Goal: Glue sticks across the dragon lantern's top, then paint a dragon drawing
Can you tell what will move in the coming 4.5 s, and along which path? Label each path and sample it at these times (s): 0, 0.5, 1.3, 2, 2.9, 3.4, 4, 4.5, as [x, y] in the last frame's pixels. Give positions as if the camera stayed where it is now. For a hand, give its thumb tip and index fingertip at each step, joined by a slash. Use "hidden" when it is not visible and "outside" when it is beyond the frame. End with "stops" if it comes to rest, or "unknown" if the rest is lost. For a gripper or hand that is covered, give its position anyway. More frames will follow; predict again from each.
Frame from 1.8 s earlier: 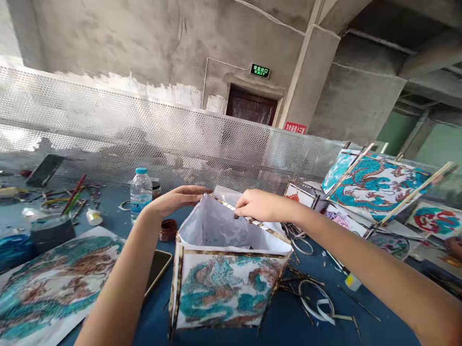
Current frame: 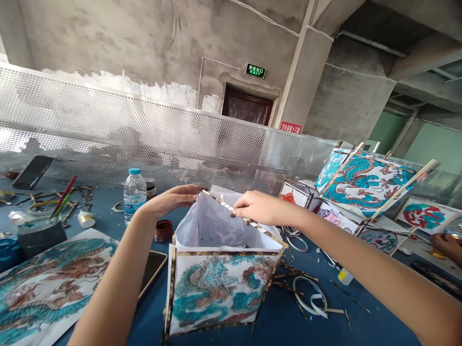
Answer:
scorch-marked bamboo stick: [243, 217] [242, 218] [232, 211] [247, 191] [246, 199] [242, 203] [234, 208] [240, 195]
right hand: [234, 213]/[237, 223] [234, 217]/[239, 226] [231, 209]/[230, 220] [245, 188]/[244, 196] [241, 196]/[242, 204] [238, 199]/[236, 209] [235, 205]/[235, 216] [238, 193]/[236, 203]

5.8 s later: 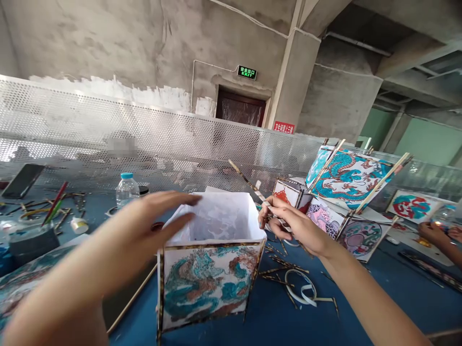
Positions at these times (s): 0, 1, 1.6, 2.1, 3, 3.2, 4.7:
scorch-marked bamboo stick: [263, 199] [269, 213] [269, 215] [259, 187] [234, 204] [234, 202] [223, 211]
left hand: [199, 222]/[204, 204] [261, 249]/[258, 246] [262, 248]/[257, 249] [254, 236]/[244, 226] [179, 187]/[175, 189] [184, 192]/[181, 193] [190, 196]/[194, 179]
right hand: [270, 207]/[267, 216] [265, 227]/[266, 226] [262, 225]/[263, 225] [252, 182]/[248, 197] [227, 195]/[217, 202] [227, 192]/[217, 199] [216, 206]/[211, 217]

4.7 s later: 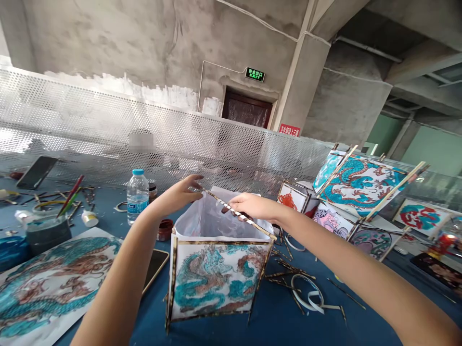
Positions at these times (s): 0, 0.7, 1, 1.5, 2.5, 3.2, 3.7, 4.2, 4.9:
left hand: [204, 194]/[205, 178] [202, 194]/[211, 184] [203, 189]/[211, 183] [196, 188]/[209, 183] [201, 192]/[209, 183] [205, 186]/[209, 181] [211, 183]/[209, 177] [200, 179]/[198, 174] [195, 179]/[195, 175]
right hand: [229, 206]/[224, 216] [229, 210]/[221, 212] [228, 212]/[220, 207] [230, 205]/[218, 204] [264, 248]/[263, 250] [301, 228]/[298, 229] [298, 241]/[297, 239] [278, 238]/[276, 233] [270, 227]/[272, 228]

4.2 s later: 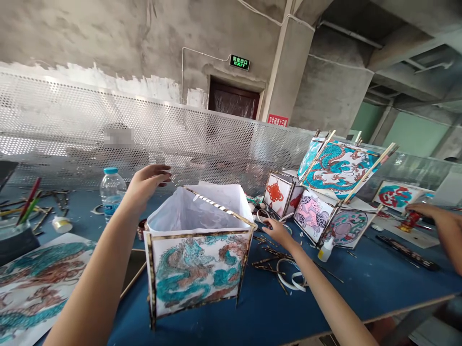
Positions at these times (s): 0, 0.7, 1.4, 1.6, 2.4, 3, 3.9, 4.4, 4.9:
white glue bottle with yellow label: [326, 250] [326, 250] [326, 250] [326, 250] [324, 242] [304, 165] [289, 183] [289, 184] [283, 186]
small white glue bottle: hidden hidden [269, 187] [258, 222] [261, 217] stops
right hand: [264, 227]/[263, 222] [256, 217]/[258, 218] [260, 182]/[257, 181] [255, 224]/[257, 221] [317, 245]/[319, 244] [295, 169]/[299, 164] [289, 178]/[282, 175] [282, 176]/[276, 177] [272, 178]/[271, 184]

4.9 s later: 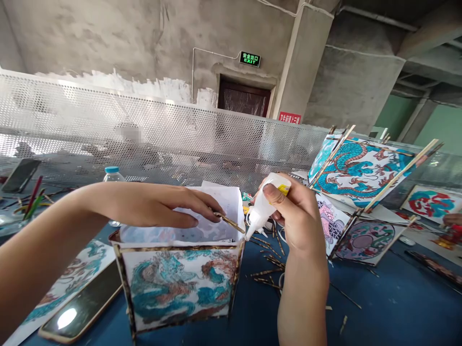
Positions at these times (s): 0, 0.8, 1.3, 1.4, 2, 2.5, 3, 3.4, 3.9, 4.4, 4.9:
white glue bottle with yellow label: hidden [275, 192] hidden hidden [293, 196] [290, 195] hidden hidden [287, 199] [290, 189] hidden
right hand: [264, 185]/[264, 192] [277, 187]/[272, 177] [274, 193]/[275, 190] [274, 193]/[274, 190] [286, 178]/[286, 175] [287, 192]/[285, 175] [272, 198]/[276, 186] [271, 197]/[276, 189] [279, 186]/[283, 183] [290, 183]/[283, 167] [275, 194]/[277, 181]

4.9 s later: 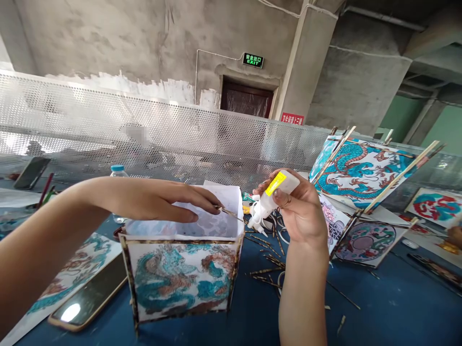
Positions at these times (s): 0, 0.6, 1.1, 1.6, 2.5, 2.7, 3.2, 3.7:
scorch-marked bamboo stick: [217, 207] [216, 208] [217, 209] [219, 213] [216, 216] stops
white glue bottle with yellow label: [275, 193] [268, 191] [266, 197] [275, 195] [269, 198] stops
left hand: [198, 219]/[223, 213] [197, 219]/[224, 214] [199, 220]/[223, 215] [203, 226]/[227, 221] [204, 228]/[226, 228] [200, 224]/[230, 227] [205, 228]/[235, 232] [208, 233]/[232, 234]
right hand: [272, 191]/[274, 179] [262, 188]/[267, 178] [261, 197]/[266, 182] [271, 189]/[276, 176] [262, 199]/[268, 180] [263, 199]/[270, 180] [262, 201]/[268, 180] [258, 204]/[264, 183]

